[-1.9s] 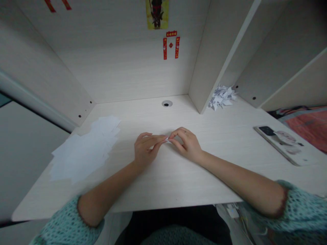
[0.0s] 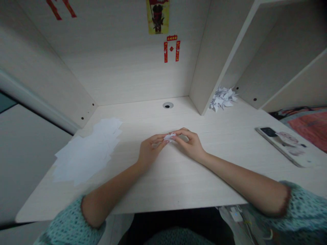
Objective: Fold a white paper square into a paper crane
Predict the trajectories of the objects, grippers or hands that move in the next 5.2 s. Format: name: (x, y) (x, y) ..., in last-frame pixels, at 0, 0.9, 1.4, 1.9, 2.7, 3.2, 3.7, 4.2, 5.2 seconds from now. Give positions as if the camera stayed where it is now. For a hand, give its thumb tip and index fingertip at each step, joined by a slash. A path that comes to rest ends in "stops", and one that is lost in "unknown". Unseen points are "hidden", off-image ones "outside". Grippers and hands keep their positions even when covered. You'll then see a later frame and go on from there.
white folded paper crane: (170, 137) (168, 140) (168, 140) (167, 139) (168, 140) (168, 140) (168, 138) (167, 125) (165, 125)
left hand: (168, 142)/(169, 136) (171, 146)/(168, 146) (170, 145)/(169, 146) (170, 143)/(169, 146) (171, 145)/(169, 148) (171, 144)/(168, 148) (170, 143)/(169, 145) (171, 130)/(170, 129) (168, 127)/(168, 129)
right hand: (173, 138)/(170, 135) (172, 141)/(169, 139) (173, 140)/(169, 138) (173, 140)/(172, 140) (171, 140)/(172, 141) (173, 138)/(173, 140) (172, 136)/(174, 138) (170, 121)/(170, 124) (172, 123)/(172, 126)

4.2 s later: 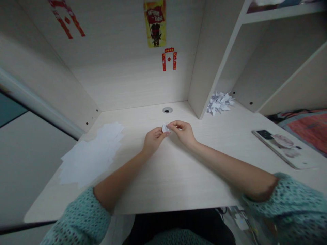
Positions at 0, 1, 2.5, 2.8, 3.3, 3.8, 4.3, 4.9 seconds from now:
left hand: (169, 133)/(169, 132) (166, 131)/(167, 133) (168, 134)/(169, 138) stops
right hand: (168, 125)/(168, 128) (170, 127)/(171, 129) (174, 129)/(171, 124) (173, 131)/(170, 129) (173, 133)/(172, 132) stops

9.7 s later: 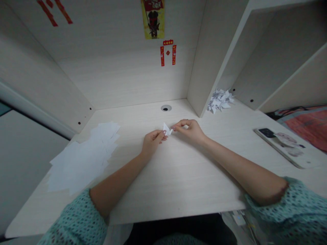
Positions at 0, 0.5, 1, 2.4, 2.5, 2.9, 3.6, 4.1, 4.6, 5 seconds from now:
left hand: (165, 132)/(167, 135) (164, 133)/(166, 131) (160, 128)/(160, 127) (158, 128)/(159, 130) (158, 128)/(159, 130) (161, 129)/(161, 128) (164, 132)/(166, 132) stops
right hand: (173, 127)/(173, 129) (167, 133)/(165, 133) (166, 135)/(168, 138) (166, 134)/(169, 137) stops

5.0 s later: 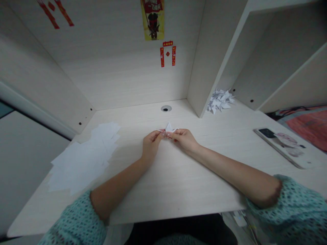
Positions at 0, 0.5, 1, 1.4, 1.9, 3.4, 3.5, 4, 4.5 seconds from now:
white folded paper crane: (169, 129) (169, 128) (169, 129) (168, 130) (168, 129) (166, 133) (166, 132) (166, 133) (169, 136)
left hand: (165, 133)/(167, 133) (168, 136)/(167, 133) (167, 136)/(167, 136) (166, 135)/(165, 135) (166, 135)/(165, 136) (170, 136)/(169, 135) (169, 136)/(169, 135) (169, 137)/(167, 140) (169, 136)/(168, 139)
right hand: (167, 133)/(169, 138) (168, 131)/(168, 132) (167, 134)/(165, 132) (167, 134)/(164, 134) (174, 126)/(170, 127) (170, 132)/(168, 132) (171, 132)/(168, 132) (169, 132)/(171, 134) (169, 132)/(172, 135)

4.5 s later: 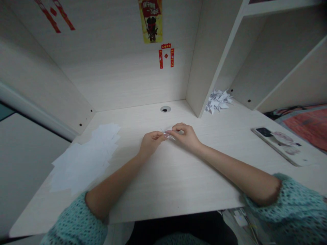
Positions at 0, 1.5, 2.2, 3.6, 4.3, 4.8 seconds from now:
left hand: (168, 136)/(167, 138) (166, 133)/(165, 140) (161, 130)/(163, 136) (171, 138)/(172, 141) stops
right hand: (168, 132)/(171, 135) (171, 135)/(173, 141) (172, 133)/(173, 138) (170, 127)/(169, 135) stops

